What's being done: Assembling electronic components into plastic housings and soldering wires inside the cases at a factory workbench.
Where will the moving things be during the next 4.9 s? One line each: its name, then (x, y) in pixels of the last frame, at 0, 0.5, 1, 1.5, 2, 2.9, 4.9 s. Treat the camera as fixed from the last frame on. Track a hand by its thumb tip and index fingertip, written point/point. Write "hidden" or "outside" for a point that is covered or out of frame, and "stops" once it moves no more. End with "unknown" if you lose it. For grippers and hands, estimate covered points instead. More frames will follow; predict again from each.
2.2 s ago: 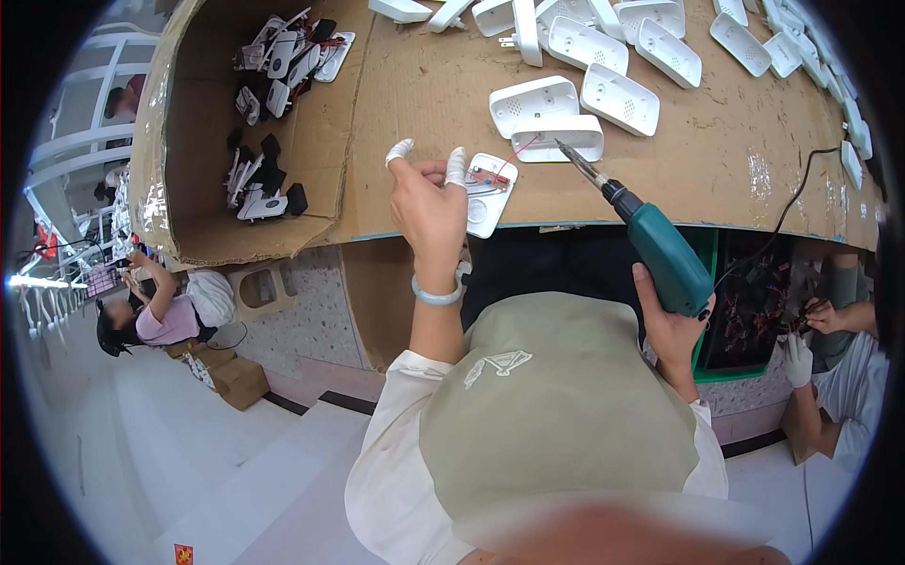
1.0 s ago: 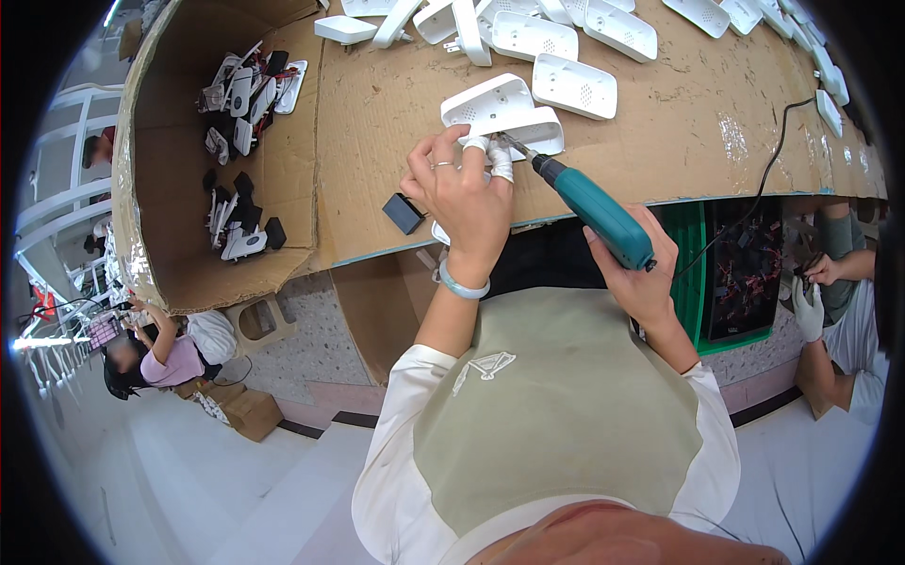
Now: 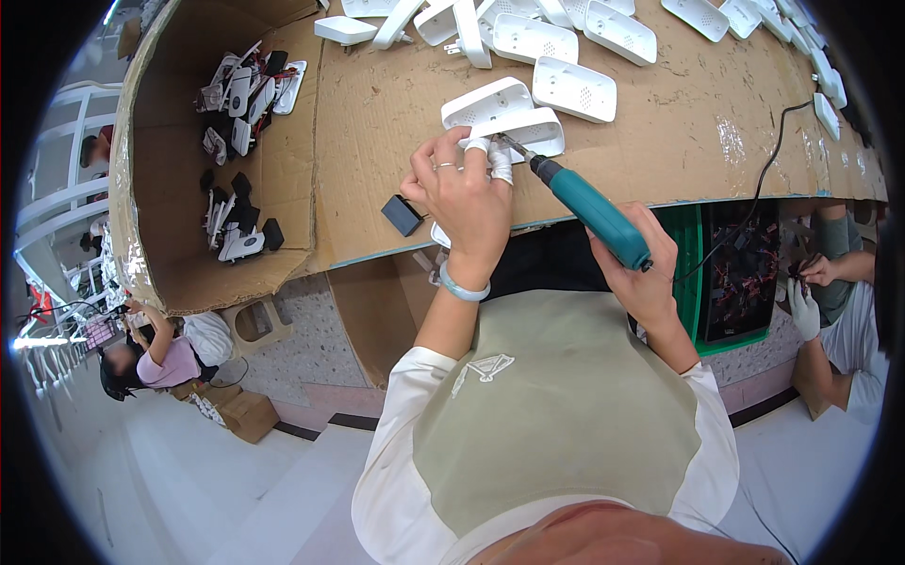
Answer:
teal soldering gun: (594, 212) (628, 232) (674, 244) (678, 235) (692, 224) (705, 176) (697, 234)
white plastic housing: (520, 134) (520, 135) (510, 148) (417, 281) hidden hidden hidden
white cover with wired circuit board: (441, 230) (441, 230) (426, 293) (422, 307) hidden hidden hidden
bunch of white wired covers: (250, 92) (250, 92) (250, 92) (250, 92) (250, 92) (262, 116) (369, 127)
left hand: (492, 156)/(485, 152) (493, 158)/(483, 158) (481, 176)/(471, 170) (419, 295)/(421, 291) (461, 270)/(458, 256) (206, 78)/(196, 83) (384, 117)/(370, 99)
right hand: (598, 236)/(607, 218) (611, 249)/(624, 234) (640, 257)/(653, 238) (647, 254)/(663, 226) (654, 241)/(669, 214) (671, 189)/(678, 170) (656, 245)/(676, 214)

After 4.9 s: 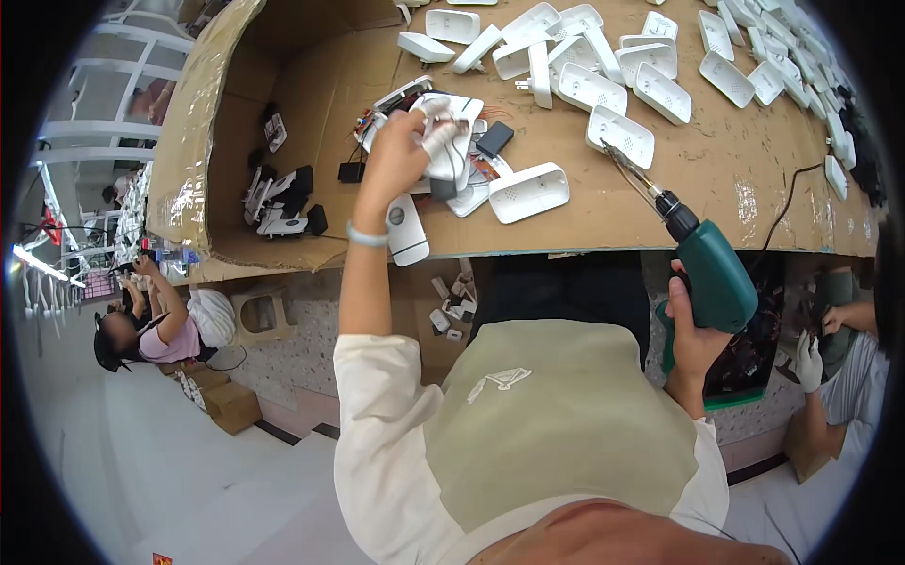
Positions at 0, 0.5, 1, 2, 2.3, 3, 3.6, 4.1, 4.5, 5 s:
teal soldering gun: (710, 271) (701, 260) (702, 254) (647, 285) (637, 274) (632, 272) stops
white plastic housing: (529, 192) (529, 192) (529, 192) (534, 183) (536, 180) (537, 182) (542, 180) stops
left hand: (450, 134)/(438, 115) (419, 152)/(386, 146) (455, 78)/(433, 97) (532, 211)/(532, 197) (536, 210)/(531, 200) (534, 207)/(538, 194) (525, 212)/(535, 194) (530, 207)/(545, 186) (529, 205)/(545, 183) (540, 193)/(542, 188)
right hand: (674, 280)/(693, 253) (662, 273)/(676, 249) (669, 266)/(682, 242) (630, 296)/(641, 284) (625, 285)/(637, 275) stops

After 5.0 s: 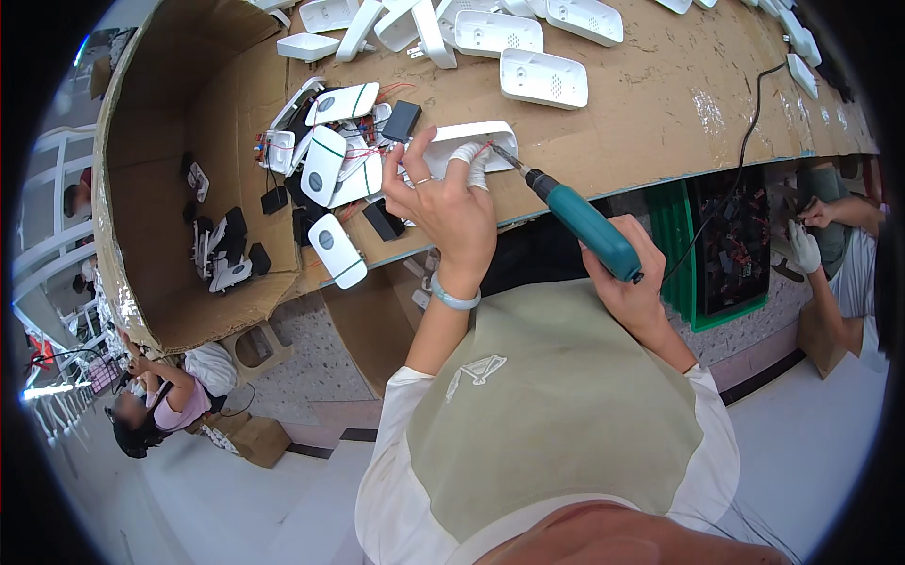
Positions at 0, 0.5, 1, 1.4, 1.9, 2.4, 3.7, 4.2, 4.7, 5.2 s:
teal soldering gun: (588, 227) (593, 229) (657, 248) (636, 251) (606, 238) (589, 227) (626, 245) (651, 243) (680, 219) (670, 220)
white plastic housing: (470, 147) (469, 146) (469, 147) (471, 145) (470, 146) (472, 147) (472, 146) (466, 145) (345, 313) (430, 294)
white cover with wired circuit board: hidden hidden hidden (412, 217) (412, 217) (412, 217) (412, 217) (407, 274) (404, 316) (443, 284)
left hand: (470, 163)/(470, 157) (464, 173)/(469, 160) (465, 173)/(470, 156) (467, 186)/(462, 167) (472, 175)/(470, 154) (483, 162)/(475, 152) (481, 163)/(478, 152) (469, 161)/(456, 152) (349, 320)/(339, 303) (434, 299)/(425, 297)
right hand: (590, 242)/(597, 232) (590, 249)/(600, 230) (625, 258)/(639, 246) (611, 265)/(623, 249) (592, 251)/(604, 237) (582, 239)/(591, 225) (602, 258)/(615, 246) (616, 254)/(629, 245) (640, 233)/(649, 213) (628, 235)/(639, 217)

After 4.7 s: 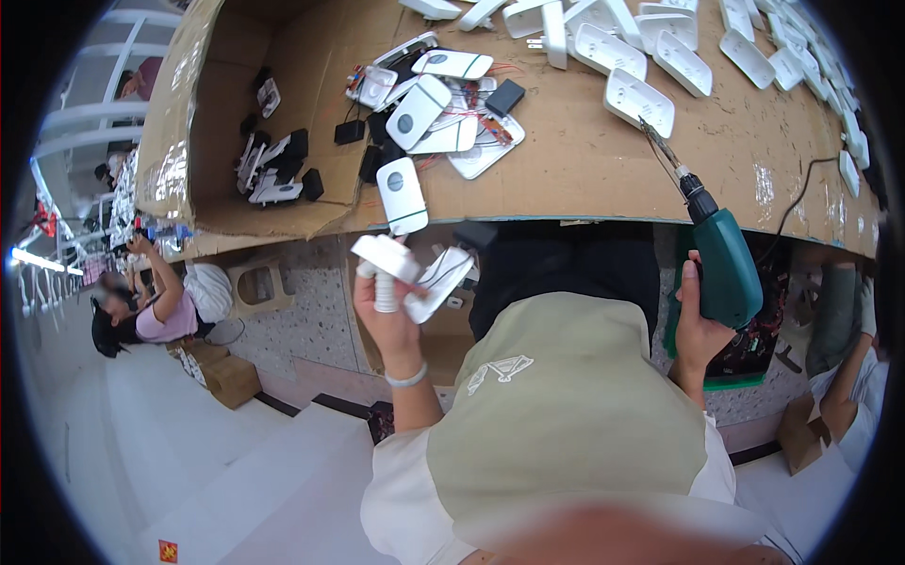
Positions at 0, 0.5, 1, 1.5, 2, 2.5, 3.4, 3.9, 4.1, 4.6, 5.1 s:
teal soldering gun: (724, 261) (716, 258) (773, 268) (759, 242) (751, 258) (757, 270) (712, 256) (661, 233) stops
white plastic housing: (386, 258) (452, 281) hidden hidden hidden hidden hidden hidden hidden hidden hidden
white plastic housing: (639, 103) (639, 103) (644, 105) (603, 154) (603, 154) (605, 139) (599, 133) stops
white cover with wired circuit board: (440, 282) (466, 276) hidden hidden hidden hidden hidden hidden hidden hidden hidden
white cover with wired circuit board: (402, 195) (402, 195) (402, 195) (396, 191) (469, 173) (482, 204) stops
left hand: (389, 266)/(383, 247) (454, 286)/(445, 282) (632, 137)/(637, 120) (420, 187)/(358, 175) (492, 172)/(418, 148) (593, 174)/(590, 171) (550, 171)/(545, 157) (565, 163)/(561, 152) (564, 165)/(560, 151) (566, 161)/(564, 143) (569, 163)/(561, 154)
right hand: (687, 264)/(699, 249) (678, 262)/(691, 249) (735, 261)/(740, 253) (725, 240)/(731, 230) (719, 254)/(726, 242) (720, 258)/(729, 248) (679, 256)/(692, 250) (650, 244)/(664, 233) stops

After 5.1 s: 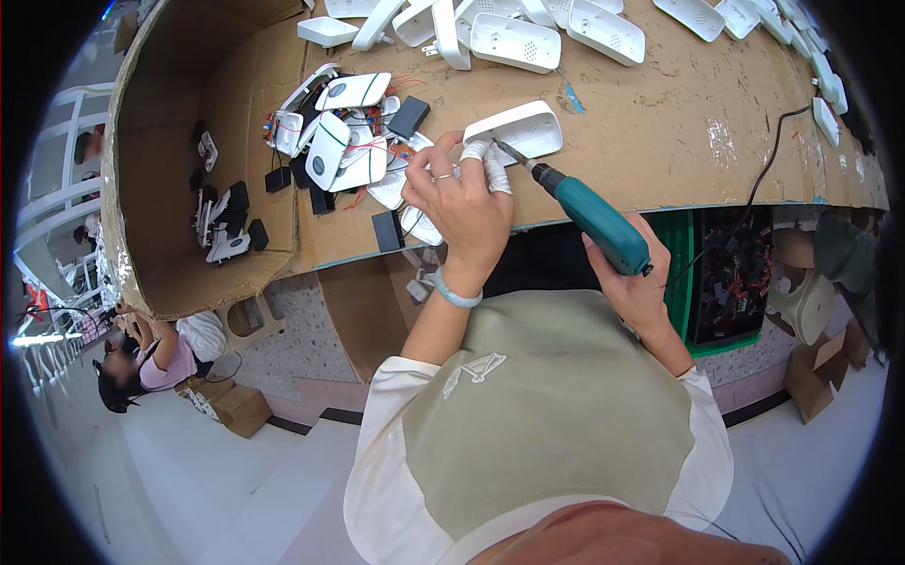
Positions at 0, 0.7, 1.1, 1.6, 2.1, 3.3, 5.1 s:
teal soldering gun: (598, 222) (596, 225) (596, 225) (624, 236) (639, 240) (605, 225) (637, 243)
left hand: (489, 169)/(477, 162) (490, 168)/(478, 163) (489, 168)/(476, 165) (487, 171)/(476, 164) (467, 184)/(423, 153) (482, 152)/(468, 150) (488, 157)/(475, 156)
right hand: (590, 239)/(603, 227) (590, 242)/(601, 226) (591, 242)/(602, 230) (605, 252)/(618, 238) (612, 258)/(627, 241) (590, 242)/(604, 225) (609, 256)/(623, 242)

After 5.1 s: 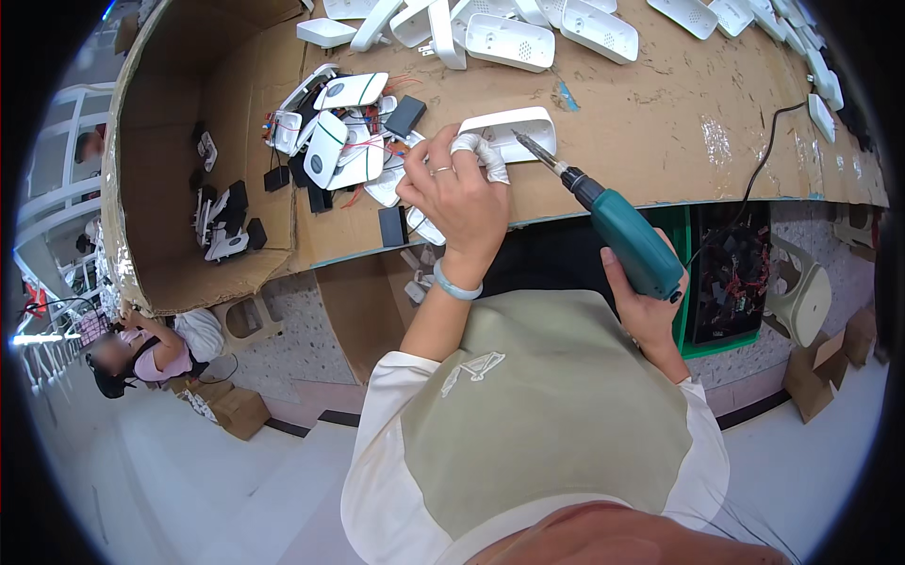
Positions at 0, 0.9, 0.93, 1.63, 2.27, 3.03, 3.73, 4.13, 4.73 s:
teal soldering gun: (632, 239) (666, 238) (664, 239) (712, 221) (715, 216) (693, 230) (679, 238) (682, 243) (606, 236)
white plastic housing: (508, 136) (397, 267) (402, 269) hidden hidden hidden hidden hidden hidden
white plastic housing: (509, 42) (509, 42) (509, 42) (509, 42) (509, 42) (509, 42) (509, 42) (509, 42) (504, 139)
white cover with wired circuit board: (426, 226) (402, 291) (407, 291) hidden hidden hidden hidden hidden hidden
white cover with wired circuit board: (387, 182) (387, 182) (387, 182) (387, 182) (398, 162) (427, 232) (438, 221) (431, 216) hidden
white cover with grey button: hidden (381, 152) (381, 152) (381, 152) (381, 166) (380, 188) stops
left hand: (484, 155)/(471, 154) (394, 277)/(394, 272) (397, 274)/(398, 270) (497, 144)/(515, 116) (394, 142)/(370, 155) (421, 210)/(410, 200) (432, 211)/(430, 197) (438, 195)/(417, 173) (482, 180)/(468, 175)
right hand: (605, 252)/(618, 238) (632, 249)/(645, 227) (630, 251)/(643, 228) (667, 225)/(680, 208) (673, 221)/(682, 207) (646, 238)/(661, 216) (636, 246)/(649, 223) (640, 250)/(654, 230) (591, 249)/(603, 235)

